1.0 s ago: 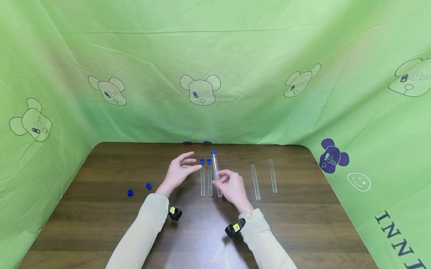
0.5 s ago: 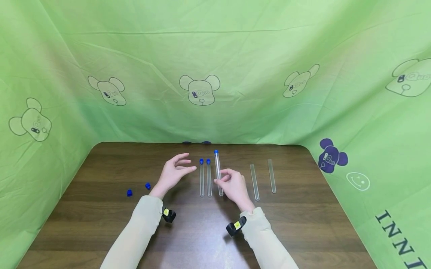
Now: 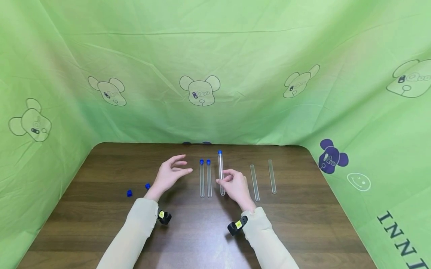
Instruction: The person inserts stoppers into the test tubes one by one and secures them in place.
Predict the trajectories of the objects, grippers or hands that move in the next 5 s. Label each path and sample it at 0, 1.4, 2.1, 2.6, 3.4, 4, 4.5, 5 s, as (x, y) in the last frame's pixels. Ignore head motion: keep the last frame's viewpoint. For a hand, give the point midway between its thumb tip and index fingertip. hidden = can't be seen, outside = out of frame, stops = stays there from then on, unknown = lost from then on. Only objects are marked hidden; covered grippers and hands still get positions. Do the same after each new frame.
left hand: (200, 162) (182, 165) (172, 170) (162, 174) (163, 185) (163, 186) (164, 187) (167, 186)

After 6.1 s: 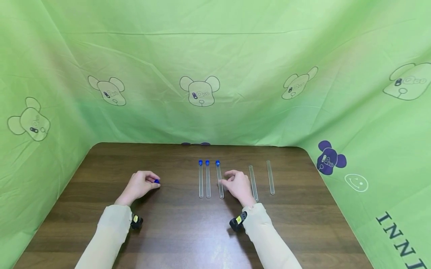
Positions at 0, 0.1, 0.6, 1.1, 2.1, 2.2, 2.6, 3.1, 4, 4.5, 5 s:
blue stopper: (157, 181) (157, 181) (161, 181) (166, 179) (173, 174) (173, 174) (174, 174) (176, 174) (180, 174) stops
left hand: (171, 182) (172, 183) (176, 182) (180, 179) (187, 174) (187, 174) (188, 174) (191, 173) (194, 174) stops
right hand: (233, 178) (234, 177) (239, 173) (244, 170) (257, 168) (258, 168) (262, 170) (263, 179) (264, 181) (263, 180) (263, 177)

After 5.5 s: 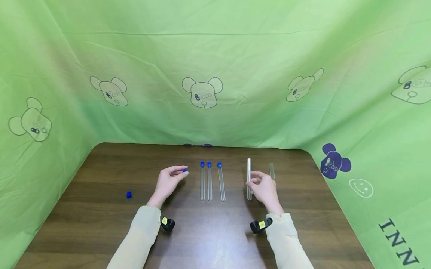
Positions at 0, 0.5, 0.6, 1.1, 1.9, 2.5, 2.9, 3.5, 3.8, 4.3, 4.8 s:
clear test tube: (249, 179) (242, 178) (241, 178) (235, 178) (231, 178) (224, 182) (220, 185) (214, 189) stops
blue stopper: (185, 170) (187, 167) (188, 166) (191, 164) (193, 162) (194, 161) (195, 159) (198, 159) (201, 160) (203, 162) (204, 164)
left hand: (199, 170) (201, 166) (202, 166) (204, 163) (206, 162) (207, 159) (208, 158) (212, 158) (213, 158) (215, 159) (217, 161)
right hand: (260, 177) (253, 176) (252, 176) (246, 177) (241, 177) (234, 181) (230, 183) (224, 186) stops

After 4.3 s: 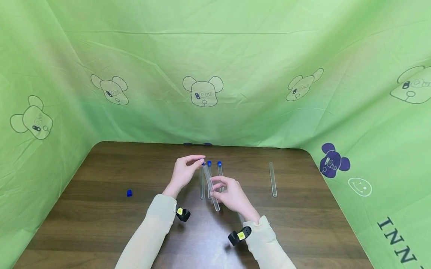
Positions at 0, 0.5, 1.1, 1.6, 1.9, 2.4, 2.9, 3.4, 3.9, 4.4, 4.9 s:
left hand: (215, 158) (217, 160) (222, 164) stops

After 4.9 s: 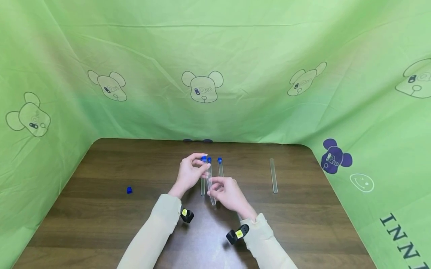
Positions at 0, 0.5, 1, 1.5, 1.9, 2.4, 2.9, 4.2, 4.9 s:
clear test tube: (209, 183) (210, 181) (214, 178) (217, 176) (220, 175) (225, 174) (228, 174) (236, 174) (236, 175)
blue stopper: (205, 158) (204, 157) (209, 155) (213, 153) (217, 152) (222, 151) (226, 151) (235, 153) (235, 155)
left hand: (220, 160) (220, 159) (217, 155) (214, 157) (211, 159) (204, 160) (198, 162) (178, 167) (170, 168)

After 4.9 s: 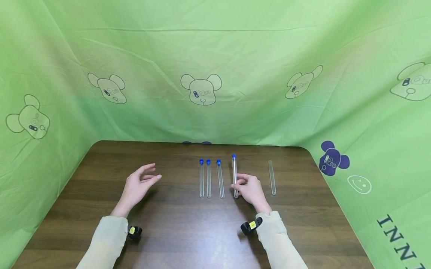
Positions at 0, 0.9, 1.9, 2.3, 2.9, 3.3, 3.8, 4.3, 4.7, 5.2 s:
blue stopper: (128, 192) (128, 192) (128, 192) (128, 192) (128, 192) (133, 190) (134, 188) (134, 187) (134, 183) (143, 185)
left hand: (169, 170) (162, 175) (154, 180) (150, 181) (142, 187) (141, 189) (148, 188) (148, 187) (147, 183) (148, 182)

